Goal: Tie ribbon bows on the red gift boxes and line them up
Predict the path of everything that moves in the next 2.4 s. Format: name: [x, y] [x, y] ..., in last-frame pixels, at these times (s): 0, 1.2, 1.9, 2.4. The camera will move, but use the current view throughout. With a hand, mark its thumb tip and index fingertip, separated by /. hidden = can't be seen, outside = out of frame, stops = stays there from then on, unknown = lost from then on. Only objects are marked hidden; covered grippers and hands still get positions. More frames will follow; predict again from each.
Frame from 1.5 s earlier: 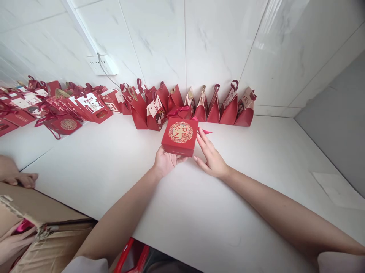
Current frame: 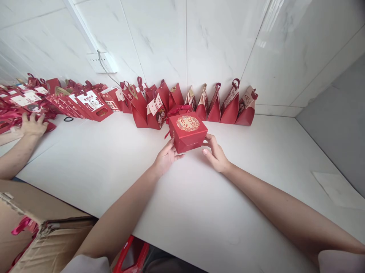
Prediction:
red gift box with pink ribbon bow: [188, 133] [187, 144] [188, 151] [186, 152]
left hand: [173, 139]/[182, 137] [178, 148]/[173, 139] [186, 166]/[181, 130] [162, 146]/[162, 134]
right hand: [203, 150]/[200, 135] [201, 147]/[196, 133] [200, 149]/[195, 140] [201, 143]/[198, 142]

